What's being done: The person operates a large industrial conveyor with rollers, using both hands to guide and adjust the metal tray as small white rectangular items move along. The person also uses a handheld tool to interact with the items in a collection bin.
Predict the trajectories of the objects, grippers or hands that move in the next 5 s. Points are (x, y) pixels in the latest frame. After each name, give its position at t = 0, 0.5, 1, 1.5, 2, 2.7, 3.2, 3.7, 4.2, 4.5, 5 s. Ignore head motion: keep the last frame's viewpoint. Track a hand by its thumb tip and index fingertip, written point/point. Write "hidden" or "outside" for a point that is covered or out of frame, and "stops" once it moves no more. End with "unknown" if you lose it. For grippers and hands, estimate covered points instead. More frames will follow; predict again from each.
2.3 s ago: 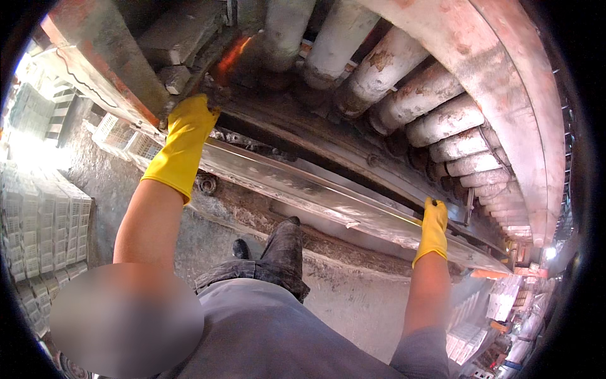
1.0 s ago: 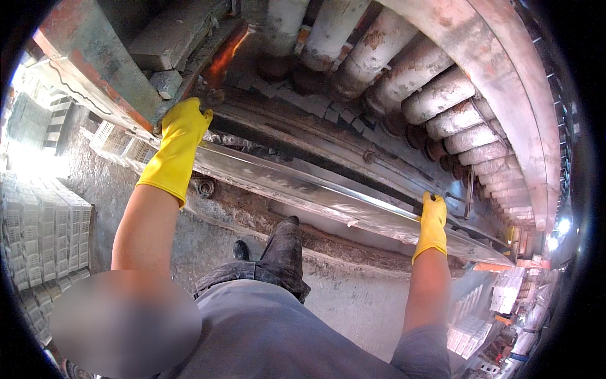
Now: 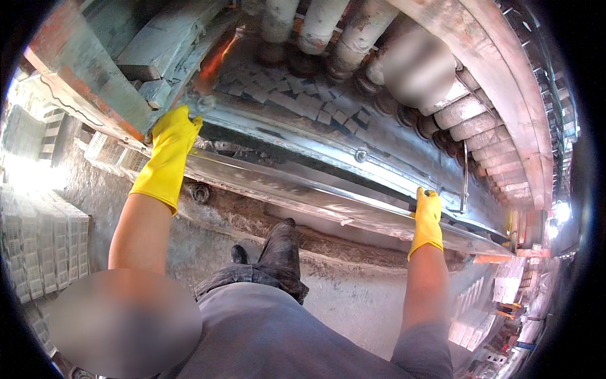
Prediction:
left hand: (199, 119)/(186, 111) (197, 125)/(183, 121) (200, 128)/(187, 123) (199, 121)/(183, 114) (201, 113)/(186, 107) (206, 99)/(192, 95) (210, 88)/(195, 86) (215, 81)/(200, 80) (214, 84)/(199, 83) (208, 94)/(194, 91) (205, 102)/(190, 98)
right hand: (419, 187)/(425, 192) (419, 194)/(426, 199) (419, 198)/(424, 202) (421, 192)/(426, 197) (423, 186)/(428, 190) (423, 169)/(428, 174) (425, 159)/(429, 166) (425, 152)/(430, 160) (425, 157)/(430, 165) (424, 163)/(429, 171) (423, 172)/(426, 178)

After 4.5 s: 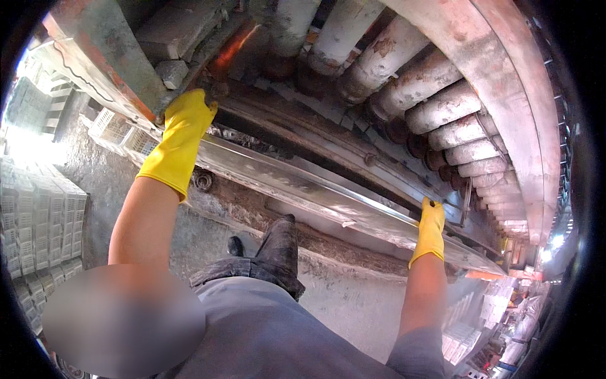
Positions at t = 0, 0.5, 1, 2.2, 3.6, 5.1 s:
left hand: (215, 103)/(201, 98) (211, 112)/(196, 105) (204, 123)/(190, 114) (196, 136)/(184, 133) (207, 108)/(195, 106) (216, 95)/(202, 92)
right hand: (426, 195)/(430, 202) (423, 204)/(426, 209) (419, 214)/(423, 219) (417, 243)/(414, 246) (426, 213)/(428, 217) (430, 197)/(435, 205)

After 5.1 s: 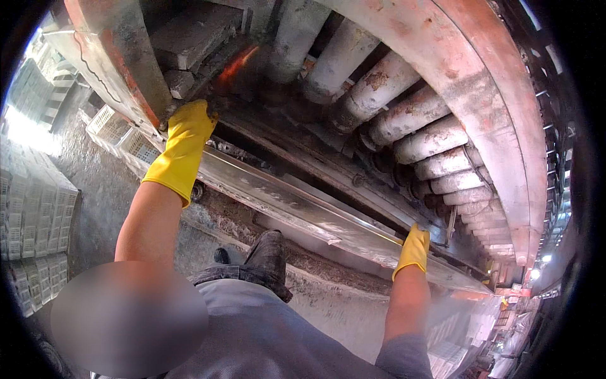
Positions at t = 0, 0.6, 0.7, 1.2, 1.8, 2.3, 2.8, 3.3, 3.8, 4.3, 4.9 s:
left hand: (215, 114)/(202, 109) (208, 127)/(196, 122) (211, 129)/(198, 122) (203, 136)/(193, 124) (195, 148)/(185, 137) (190, 149)/(180, 140) (202, 138)/(190, 127) (208, 128)/(195, 123) (211, 123)/(197, 118) (217, 110)/(205, 106) (222, 105)/(209, 101)
right hand: (414, 224)/(418, 231) (404, 243)/(411, 242) (406, 244)/(411, 246) (407, 248)/(405, 255) (395, 261)/(400, 265) (396, 260)/(397, 264) (403, 254)/(406, 258) (401, 251)/(411, 248) (411, 240)/(415, 242) (417, 219)/(420, 228) (417, 220)/(421, 224)

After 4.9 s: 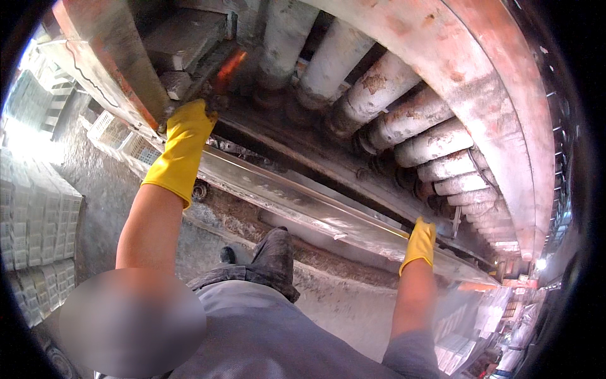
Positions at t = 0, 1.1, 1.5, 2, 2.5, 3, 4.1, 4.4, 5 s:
left hand: (214, 113)/(201, 109) (201, 137)/(187, 129) (196, 142)/(183, 134) (194, 155)/(183, 141) (193, 156)/(182, 149) (192, 156)/(181, 148) (202, 134)/(190, 125) (204, 130)/(192, 123) (212, 116)/(198, 113)
right hand: (420, 220)/(423, 224) (414, 236)/(412, 244) (409, 244)/(410, 251) (404, 256)/(407, 260) (399, 260)/(405, 262) (403, 258)/(404, 263) (409, 238)/(418, 242) (413, 234)/(418, 239) (416, 220)/(423, 227)

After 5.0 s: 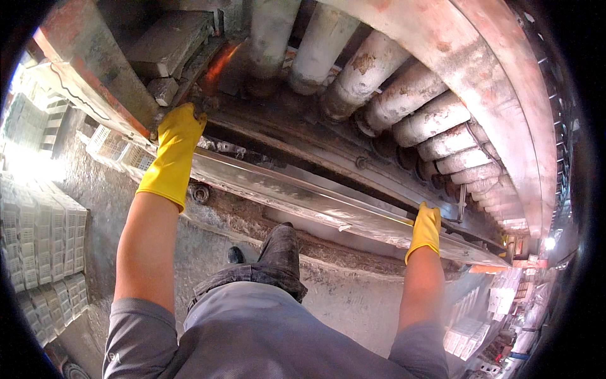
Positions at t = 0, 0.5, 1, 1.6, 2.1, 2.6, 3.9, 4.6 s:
left hand: (204, 114)/(190, 113) (207, 107)/(193, 105) (200, 123)/(186, 120) (195, 133)/(183, 126) (194, 138)/(181, 128) (197, 149)/(185, 141) (196, 147)/(184, 137) (198, 132)/(187, 127)
right hand: (421, 203)/(429, 210) (427, 201)/(429, 199) (423, 207)/(423, 217) (418, 217)/(420, 225) (417, 233)/(419, 232) (416, 239)/(421, 243) (418, 234)/(419, 240) (419, 216)/(420, 225)

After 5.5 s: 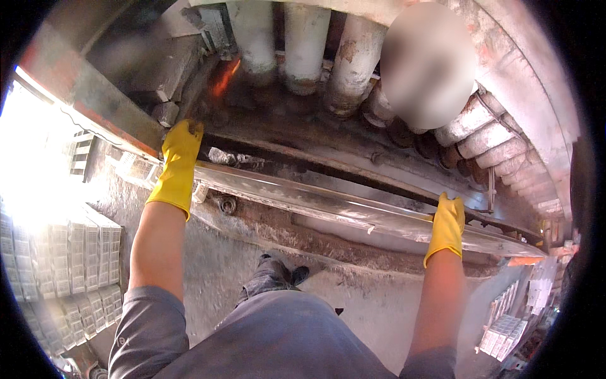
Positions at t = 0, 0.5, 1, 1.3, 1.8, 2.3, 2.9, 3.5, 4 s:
left hand: (198, 125)/(190, 123) (202, 116)/(193, 116) (196, 128)/(188, 126) (195, 138)/(186, 135) (194, 142)/(185, 138) (194, 149)/(185, 146) (194, 158)/(184, 154) (208, 177)/(201, 164) (287, 140)/(294, 123)
right hand: (445, 192)/(454, 202) (445, 182)/(457, 192) (442, 195)/(448, 205) (441, 207)/(446, 217) (440, 212)/(443, 222) (438, 222)/(442, 231) (438, 232)/(442, 239) (437, 233)/(444, 238) (440, 226)/(449, 233)

